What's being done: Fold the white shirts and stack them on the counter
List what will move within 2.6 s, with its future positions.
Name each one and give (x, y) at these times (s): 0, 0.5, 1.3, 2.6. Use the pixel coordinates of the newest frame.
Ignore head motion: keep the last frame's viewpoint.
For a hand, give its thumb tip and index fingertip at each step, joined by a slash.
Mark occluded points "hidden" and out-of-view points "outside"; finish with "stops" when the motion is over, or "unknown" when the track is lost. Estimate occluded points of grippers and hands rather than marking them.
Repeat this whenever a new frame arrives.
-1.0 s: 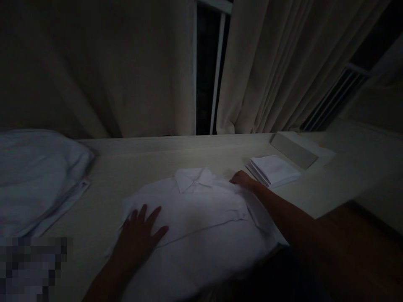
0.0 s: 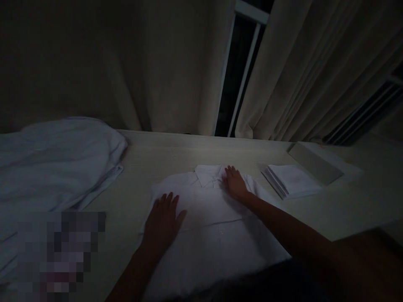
white collared shirt: (213, 225) (207, 227) (204, 229) (234, 228)
left hand: (184, 212)/(176, 198) (170, 223)/(157, 209) (171, 224)/(154, 209) (224, 243)/(226, 221)
right hand: (222, 180)/(223, 171) (154, 191)/(156, 180) (149, 203)/(144, 193) (276, 231)/(271, 221)

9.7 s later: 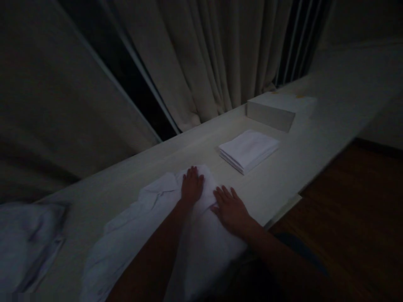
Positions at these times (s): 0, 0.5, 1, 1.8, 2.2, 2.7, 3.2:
white collared shirt: (167, 235) (168, 252) (166, 260) (173, 253) (167, 259) stops
left hand: (202, 176)/(196, 168) (121, 286)/(104, 272) (82, 297)/(84, 289) unknown
right hand: (212, 207)/(212, 191) (216, 205)/(218, 196) (223, 204)/(219, 191) (225, 202)/(220, 193) (216, 209)/(211, 202) (222, 202)/(217, 194) (215, 207)/(216, 205)

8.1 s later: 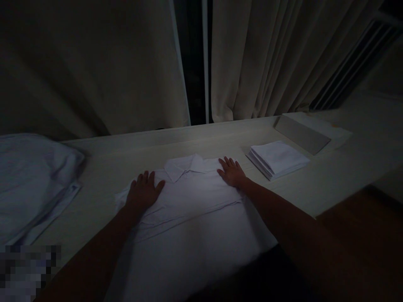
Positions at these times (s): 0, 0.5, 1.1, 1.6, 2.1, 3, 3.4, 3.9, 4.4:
white collared shirt: (194, 225) (191, 218) (190, 207) (189, 206) (188, 229) (199, 228) (196, 219) (196, 213) (196, 207)
left hand: (163, 184)/(156, 173) (163, 178)/(155, 168) (165, 168)/(158, 159) (167, 185)/(160, 173) (143, 282)/(125, 256) (146, 254)/(138, 234) (151, 235)/(145, 216) (154, 218)/(146, 203) (159, 197)/(149, 186)
right hand: (219, 170)/(221, 160) (216, 165)/(218, 156) (212, 156)/(215, 149) (199, 176)/(198, 165) (192, 244)/(194, 215) (246, 199)/(251, 183) (237, 196)/(243, 181) (233, 186)/(238, 174) (228, 174)/(233, 164)

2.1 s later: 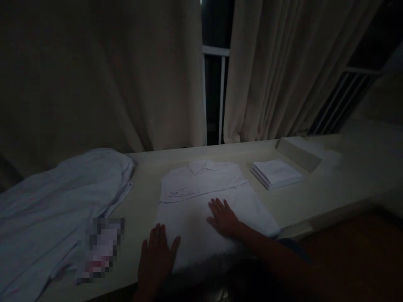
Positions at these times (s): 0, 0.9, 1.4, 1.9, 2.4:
white collared shirt: (205, 213) (212, 215) (210, 210) (210, 206) (209, 203)
left hand: (176, 241)/(165, 226) (178, 226)/(171, 215) (181, 215)/(176, 204) (183, 205)/(177, 195) (185, 193)/(178, 185)
right hand: (209, 220)/(209, 204) (246, 197)/(251, 187) (240, 196)/(245, 187) (237, 189)/(242, 181) (234, 181)/(238, 174)

